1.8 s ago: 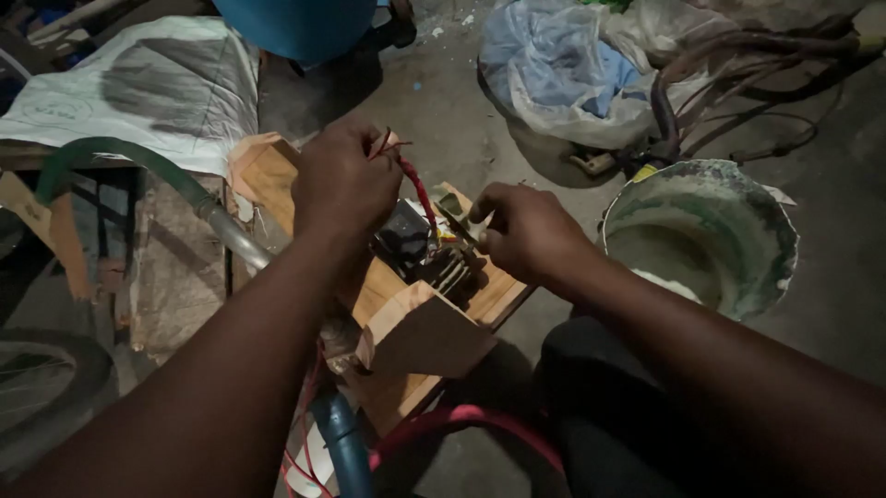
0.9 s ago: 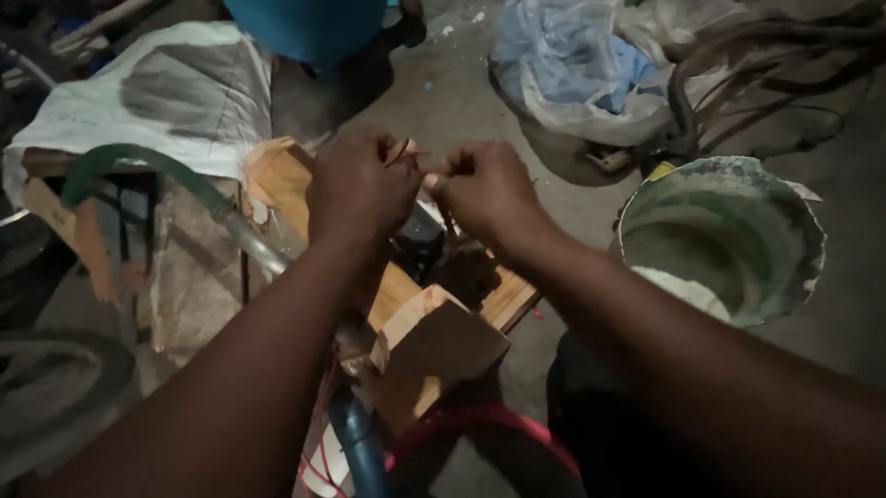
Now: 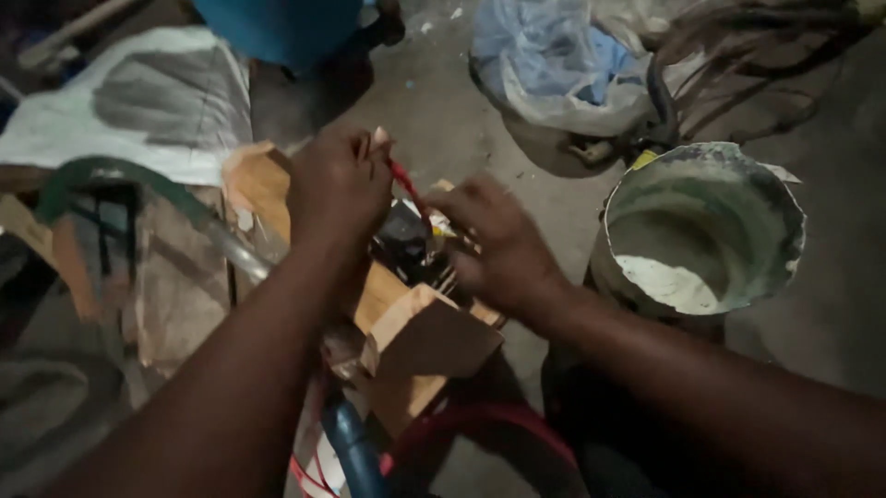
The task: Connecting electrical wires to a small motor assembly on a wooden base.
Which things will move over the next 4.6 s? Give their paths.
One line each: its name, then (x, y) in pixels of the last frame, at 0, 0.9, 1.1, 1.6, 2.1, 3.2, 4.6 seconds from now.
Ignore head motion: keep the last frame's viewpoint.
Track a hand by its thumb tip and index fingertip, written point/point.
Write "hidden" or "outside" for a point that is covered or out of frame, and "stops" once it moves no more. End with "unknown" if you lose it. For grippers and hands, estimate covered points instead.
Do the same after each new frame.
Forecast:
red twisted electrical wire: (400, 174) (410, 175) (412, 174) (409, 167) (406, 159) (400, 169) (422, 178)
left hand: (386, 134)/(379, 148) (400, 142)/(394, 163) (403, 143)/(394, 165) (411, 142)/(403, 161) (410, 177)/(412, 163) (405, 185)/(408, 157) (404, 152)/(391, 155)
right hand: (448, 247)/(427, 200) (411, 192)/(430, 176) (419, 195)/(432, 193) (412, 206)/(411, 183) (440, 222)/(416, 185) (432, 167)/(423, 173) (593, 59)/(597, 40)

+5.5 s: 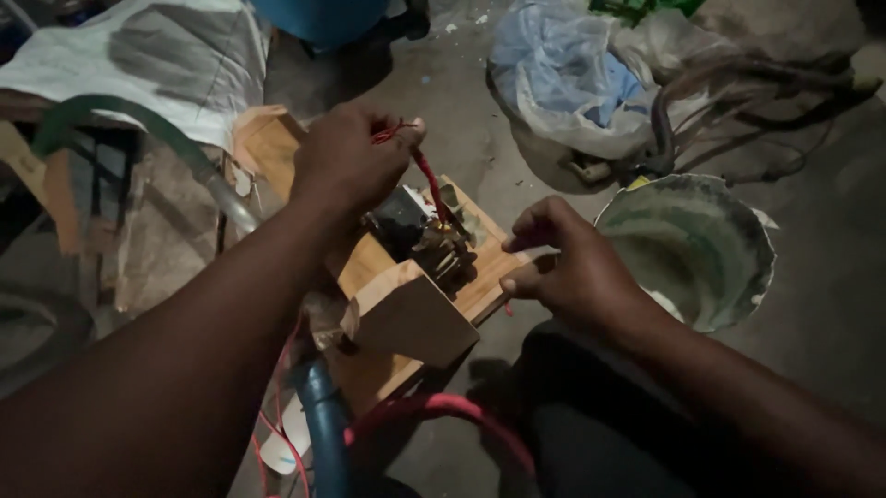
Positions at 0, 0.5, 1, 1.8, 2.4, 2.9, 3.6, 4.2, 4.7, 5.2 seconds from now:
red twisted electrical wire: (418, 155) (386, 163) (448, 214) (370, 174) (396, 220) (200, 319) (400, 150) (522, 122) (530, 155) (527, 159)
left hand: (421, 128)/(397, 144) (361, 103)/(371, 138) (106, 297)/(138, 279) (219, 222)/(241, 231) (275, 228)/(272, 256) (152, 375)/(156, 384) (241, 233)/(223, 221) (502, 217)/(496, 194) (498, 197)/(496, 185) (497, 196)/(499, 201)
right hand: (506, 276)/(523, 238) (399, 187)/(398, 185) (457, 239)/(448, 251) (393, 167)/(413, 215) (403, 218)/(422, 234) (387, 227)/(394, 231) (445, 194)/(438, 194) (533, 165)/(519, 162) (539, 169)/(523, 178) (534, 167)/(527, 161)

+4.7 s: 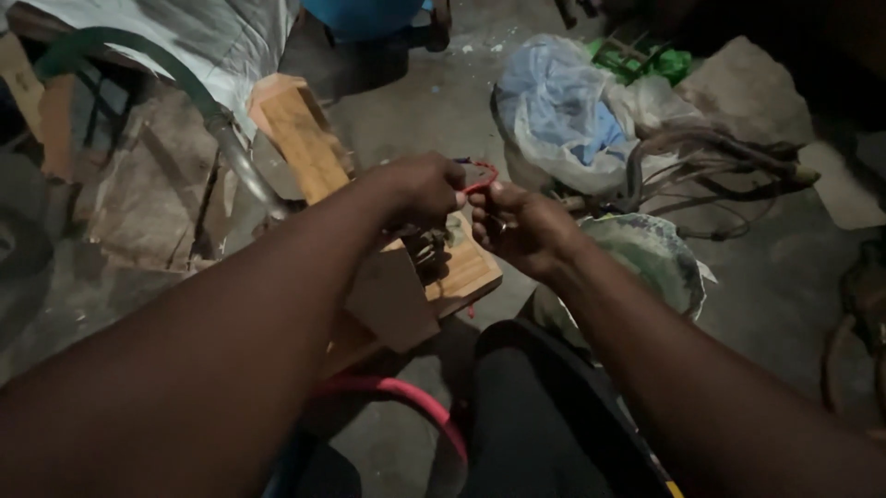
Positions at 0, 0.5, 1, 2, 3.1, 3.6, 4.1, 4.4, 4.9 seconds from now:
red twisted electrical wire: (490, 174) (486, 177) (481, 169) (469, 180) (467, 205) (468, 211) (464, 216) (461, 212) (483, 206)
left hand: (456, 206)/(458, 196) (455, 205)/(457, 211) (459, 181)/(458, 192) (454, 190)/(458, 210) (426, 215)/(438, 207) (412, 215)/(416, 211) (420, 176)/(418, 176) (422, 174)/(416, 177) (463, 203)/(465, 213)
right hand: (496, 188)/(480, 193) (489, 185)/(485, 179) (488, 178)/(473, 176) (486, 174)/(489, 182) (489, 189)/(486, 213) (491, 194)/(488, 221) (489, 219)/(490, 237) (490, 210)/(487, 237) (508, 199)/(503, 207)

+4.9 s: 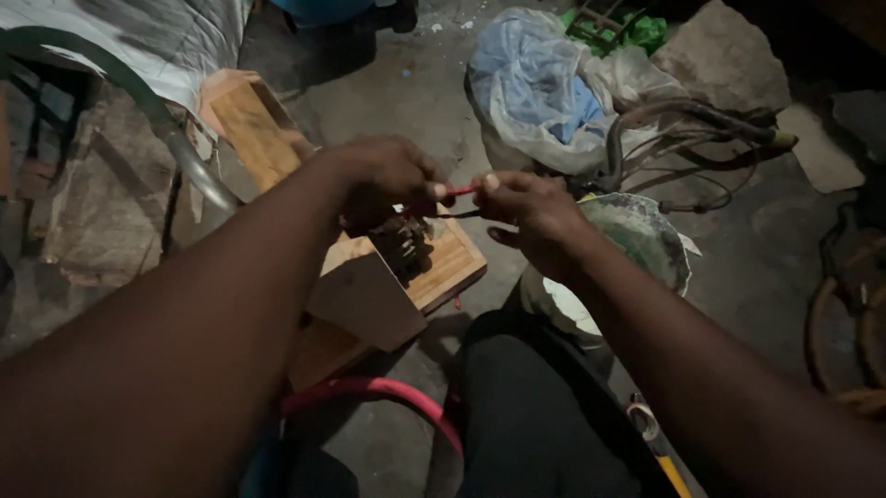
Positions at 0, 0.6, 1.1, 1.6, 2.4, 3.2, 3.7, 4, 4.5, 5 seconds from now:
red twisted electrical wire: (464, 191) (456, 174) (462, 173) (461, 174) (461, 169) (459, 214) (464, 215) (464, 223) (460, 223) (445, 111)
left hand: (444, 189)/(447, 200) (442, 195)/(435, 193) (453, 185)/(445, 183) (452, 200)/(426, 195) (459, 217)/(439, 198) (423, 231)/(433, 232) (396, 218)/(405, 224) (395, 220)/(407, 227) (408, 220)/(425, 224) (498, 245)/(498, 240)
right hand: (488, 182)/(484, 191) (471, 182)/(454, 175) (477, 145)/(460, 173) (483, 140)/(477, 156) (488, 110)/(473, 147) (493, 226)/(486, 255) (505, 224)/(498, 255) (502, 233)/(496, 256) (503, 234)/(491, 258) (503, 92)/(467, 116)

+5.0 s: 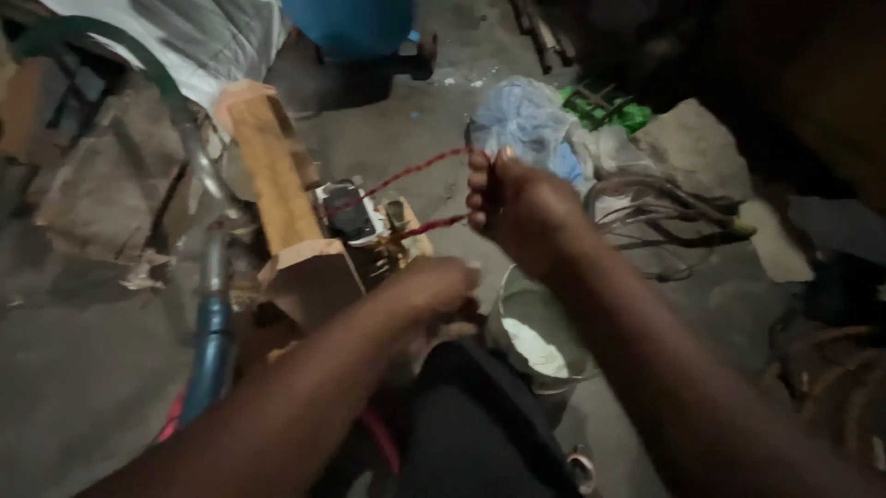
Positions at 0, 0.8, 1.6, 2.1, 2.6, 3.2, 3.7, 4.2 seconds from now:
red twisted electrical wire: (454, 155) (442, 134) (406, 181) (414, 185) (410, 185) (409, 183) (405, 179) (397, 194)
scrap of red tape: hidden (455, 142) (418, 215) (426, 212) (417, 190) (436, 286) (450, 352) (450, 352)
left hand: (480, 277)/(481, 274) (390, 156)/(378, 163) (393, 175)/(396, 156) (394, 177)/(390, 182) (396, 177)/(406, 180) (387, 165)/(387, 164) (389, 173)/(387, 177) (395, 192)/(394, 189)
right hand: (504, 149)/(471, 162) (448, 215)/(452, 222) (412, 228)/(401, 213) (422, 216)/(431, 209) (411, 194)/(401, 197) (498, 201)/(496, 223) (408, 193)/(419, 192) (393, 193)/(409, 194)

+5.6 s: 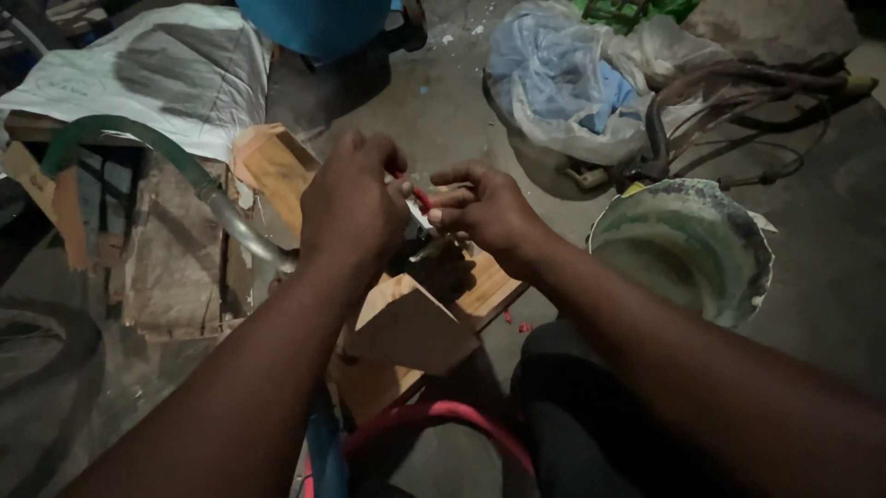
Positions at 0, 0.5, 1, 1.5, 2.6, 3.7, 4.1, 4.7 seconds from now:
red twisted electrical wire: (419, 196) (427, 201) (428, 204) (425, 197) (423, 218) (420, 208) (430, 217) (423, 226)
left hand: (405, 191)/(399, 171) (402, 183)/(396, 172) (409, 175)/(391, 176) (408, 173)/(393, 172) (409, 186)/(398, 193) (417, 191)/(397, 188) (424, 199)/(405, 190) (422, 210)/(407, 203)
right hand: (436, 220)/(435, 182) (439, 229)/(445, 196) (438, 242)/(437, 229) (431, 230)/(430, 213) (460, 235)/(474, 240) (445, 210)/(456, 182) (449, 222)/(451, 186) (434, 228)/(445, 202)

